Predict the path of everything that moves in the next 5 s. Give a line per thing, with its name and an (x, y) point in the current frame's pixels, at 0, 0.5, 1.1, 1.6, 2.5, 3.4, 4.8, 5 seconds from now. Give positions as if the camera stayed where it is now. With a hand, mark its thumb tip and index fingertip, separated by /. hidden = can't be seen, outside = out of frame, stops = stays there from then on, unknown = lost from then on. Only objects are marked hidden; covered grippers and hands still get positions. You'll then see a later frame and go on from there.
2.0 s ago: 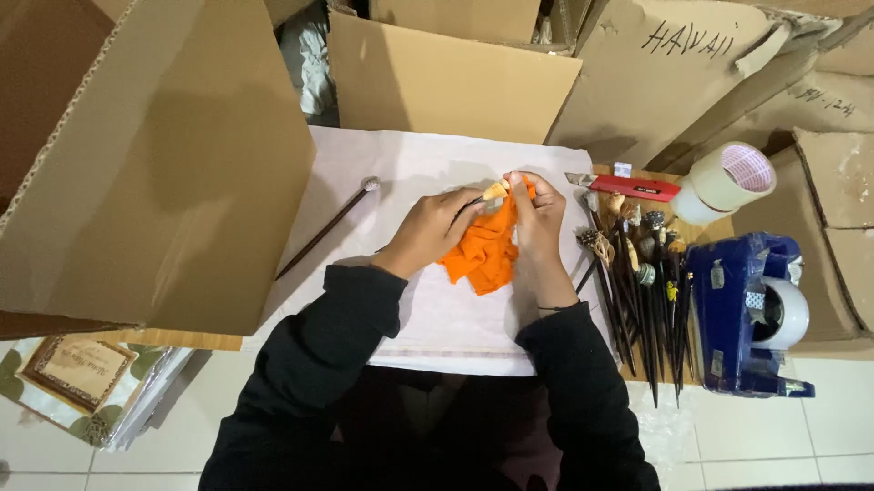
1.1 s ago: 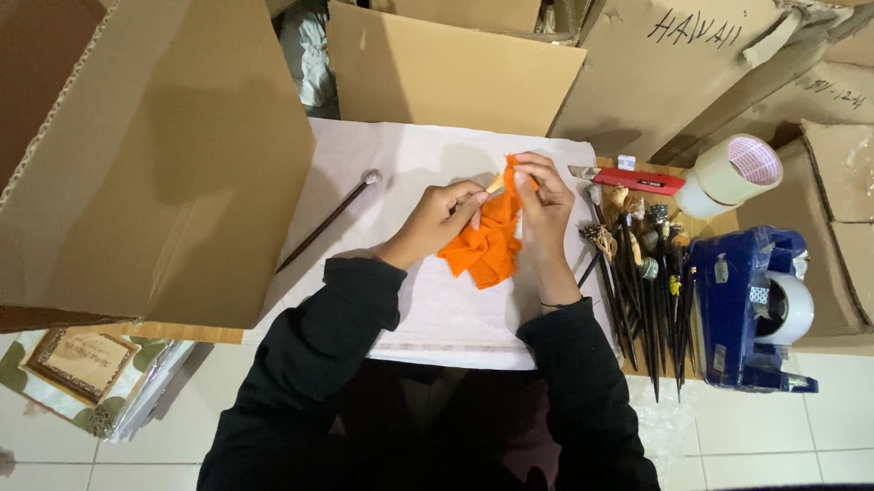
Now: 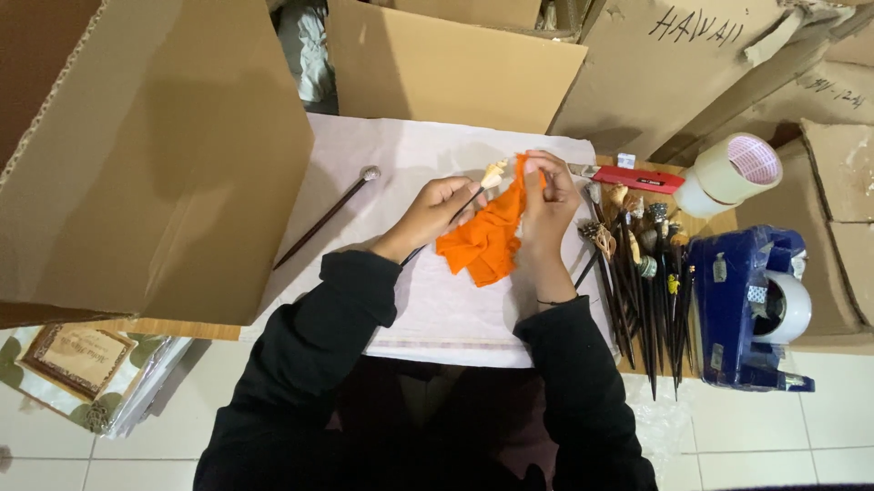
black hair stick with cream spiral shell: (472, 199) (474, 194) (467, 188) (468, 195) (475, 193) (474, 181) (470, 186) (471, 187)
left hand: (476, 185)/(481, 204) (475, 186)/(487, 202) (479, 188)/(477, 188) (482, 193)/(482, 191) (482, 191)/(488, 184) (470, 177)/(479, 178) (482, 184)/(486, 180) (481, 187)/(485, 180)
right hand: (528, 162)/(526, 164) (514, 169)/(511, 170) (500, 180)/(507, 169) (514, 180)/(509, 175) (516, 181)/(515, 182) (503, 180)/(506, 180) (532, 189)/(536, 171) (535, 195)/(554, 179)

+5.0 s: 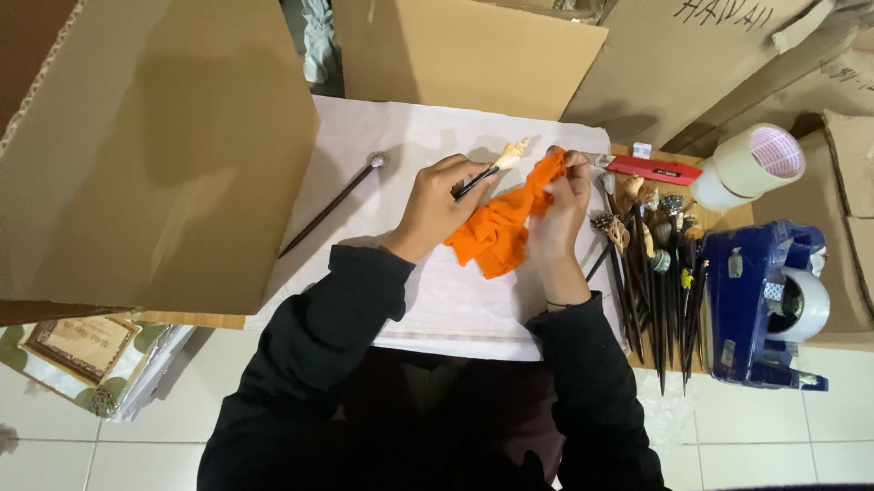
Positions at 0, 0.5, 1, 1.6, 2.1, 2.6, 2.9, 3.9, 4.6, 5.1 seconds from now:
black hair stick with cream spiral shell: (479, 179) (482, 186) (486, 192) (485, 192) (484, 191) (484, 191) (484, 192) (483, 191) (491, 205) (487, 208)
brown hair stick with round silver shell: (332, 205) (332, 205) (332, 205) (332, 205) (332, 205) (332, 205) (332, 205) (332, 205) (319, 214) (303, 199)
left hand: (490, 178)/(494, 171) (487, 183)/(495, 181) (492, 189)/(504, 184) (494, 188)/(499, 183) (494, 187)/(496, 187) (492, 188)/(495, 187) (492, 188)/(495, 188) (494, 187)/(499, 185) (373, 167)/(374, 155) (348, 141)/(354, 132)
right hand: (544, 187)/(565, 170) (506, 176)/(510, 156) (510, 177)/(509, 157) (513, 176)/(510, 155) (511, 177)/(508, 154) (509, 176)/(504, 155) (512, 172)/(505, 154) (511, 171)/(506, 152) (524, 166)/(522, 153) (518, 170)/(514, 154)

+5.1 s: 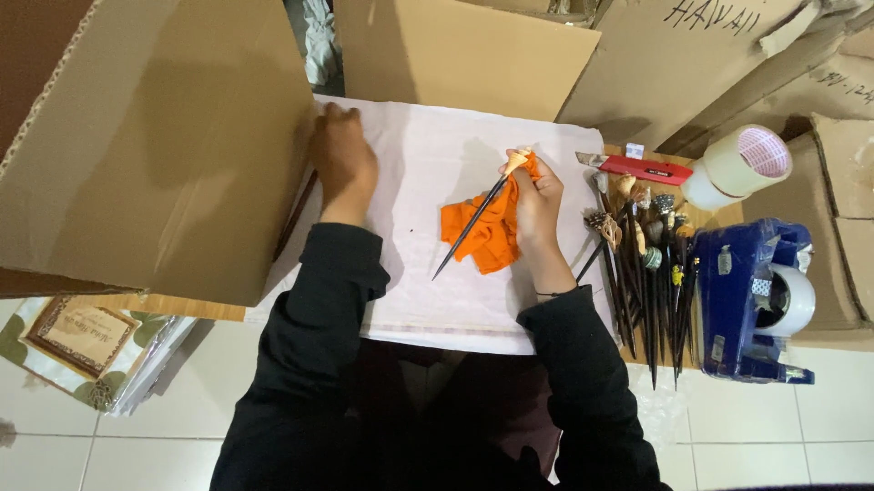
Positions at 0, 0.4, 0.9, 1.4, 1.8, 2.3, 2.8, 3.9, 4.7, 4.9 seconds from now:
black hair stick with cream spiral shell: (485, 205) (485, 191) (475, 180) (479, 200) (482, 188) (485, 187) (486, 184) (477, 182) stops
left hand: (349, 138)/(355, 129) (494, 196)/(492, 186) (482, 168)/(492, 193) (488, 177)/(487, 205) (488, 177)/(476, 211) (489, 182)/(483, 212) (491, 181)/(485, 209) (492, 176)/(481, 202) (485, 174)/(473, 207) (484, 170)/(469, 204)
right hand: (515, 167)/(512, 152) (511, 171)/(503, 150) (511, 164)/(508, 142) (506, 162)/(516, 153) (506, 163)/(515, 162) (506, 162)/(518, 172) (511, 161)/(518, 172) (496, 166)/(511, 164) stops

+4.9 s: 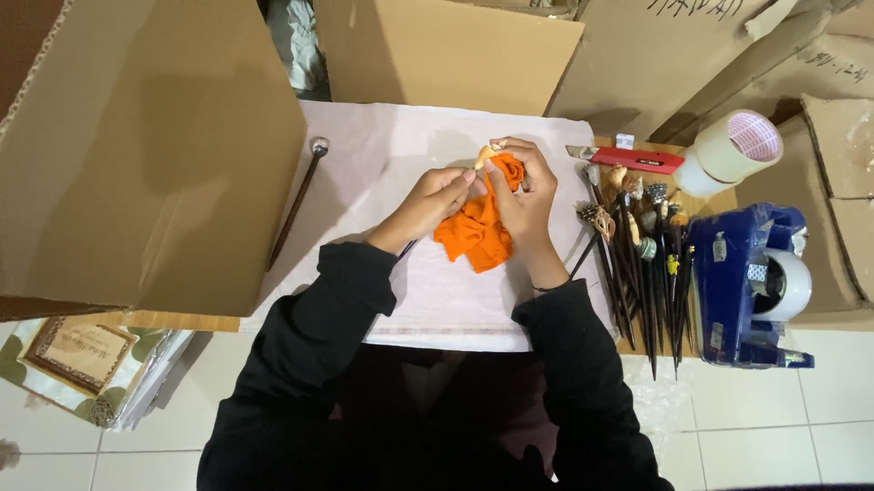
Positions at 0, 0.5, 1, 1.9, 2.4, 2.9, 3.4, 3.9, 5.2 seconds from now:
left hand: (473, 168)/(460, 203) (478, 170)/(461, 207) (480, 178)/(462, 214) (485, 187)/(481, 211) (478, 180)/(480, 209) (477, 184)/(478, 214) (486, 206)/(486, 214) (456, 170)/(474, 165) (461, 169)/(440, 199)
right hand: (488, 159)/(497, 155) (490, 159)/(500, 153) (501, 157)/(513, 152) (496, 157)/(500, 152) (500, 157)/(496, 146) (504, 158)/(500, 153) (495, 160)/(498, 159) (511, 151)/(510, 142) (509, 156)/(504, 145)

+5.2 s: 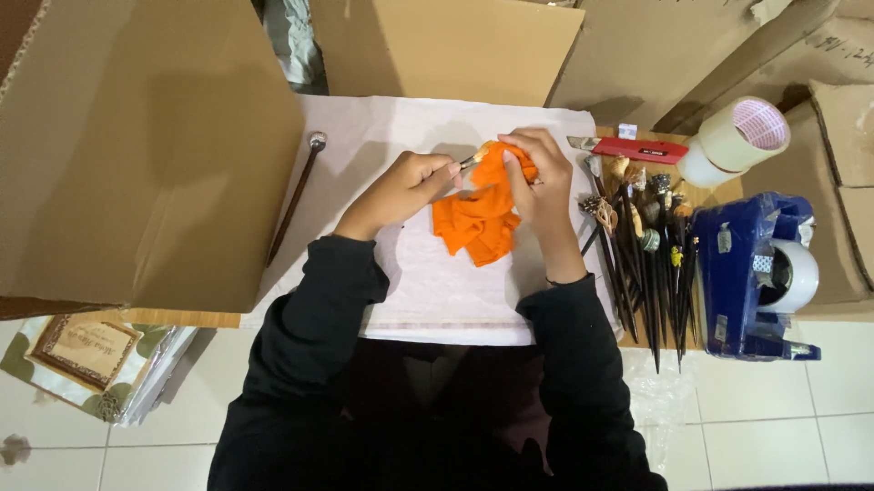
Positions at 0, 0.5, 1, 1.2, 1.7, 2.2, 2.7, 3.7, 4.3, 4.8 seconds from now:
black hair stick with cream spiral shell: (457, 166) (454, 167) (449, 152) (451, 154) (454, 153) (466, 172) (464, 185) stops
left hand: (457, 162)/(435, 194) (444, 168)/(429, 194) (452, 156)/(451, 152) (453, 157)/(441, 168) (451, 155)/(438, 168) (458, 170)/(443, 189) (465, 175)/(451, 202) (459, 150)/(472, 142) (473, 163)/(473, 156) (476, 164)/(472, 152)
right hand: (505, 149)/(501, 137) (498, 152)/(495, 144) (502, 147)/(496, 138) (503, 147)/(495, 139) (537, 139)/(533, 125) (509, 144)/(500, 141) (518, 145)/(509, 156) (506, 147)/(492, 146) (488, 167)/(495, 145) (499, 161)/(488, 163)

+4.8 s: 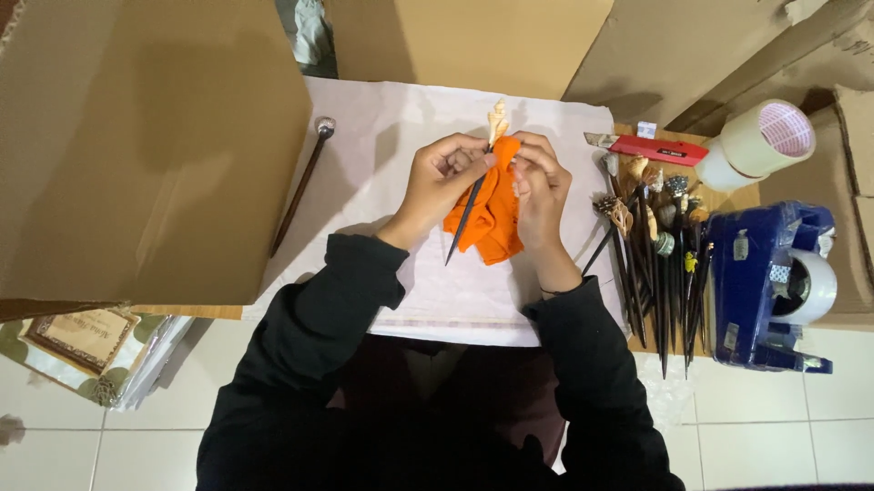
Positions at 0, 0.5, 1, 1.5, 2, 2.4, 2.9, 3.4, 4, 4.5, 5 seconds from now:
orange cloth: (490, 207) (490, 207) (496, 208) (484, 216) (476, 217) (476, 216) (476, 216) stops
black hair stick with cream spiral shell: (479, 180) (481, 183) (497, 173) (504, 186) (490, 193) (492, 182) (491, 171) (491, 171) (486, 172) (480, 169) (474, 167)
left hand: (493, 160)/(490, 148) (485, 164)/(487, 149) (492, 174)/(505, 151) (477, 149)/(473, 115) (482, 143)/(494, 134) (476, 138)/(481, 125) (481, 148)/(474, 130) (483, 151)/(472, 134) (478, 143)/(472, 128) (470, 137)/(466, 118) (462, 131)/(457, 116)
right hand: (518, 159)/(506, 160) (504, 159)/(502, 163) (513, 156)/(532, 140) (504, 167)/(506, 149) (490, 173)/(496, 158) (491, 175)/(496, 162) (493, 169)/(505, 166) (497, 169)/(509, 178) (492, 172)/(501, 191) (486, 174)/(498, 195) (484, 178)/(496, 195)

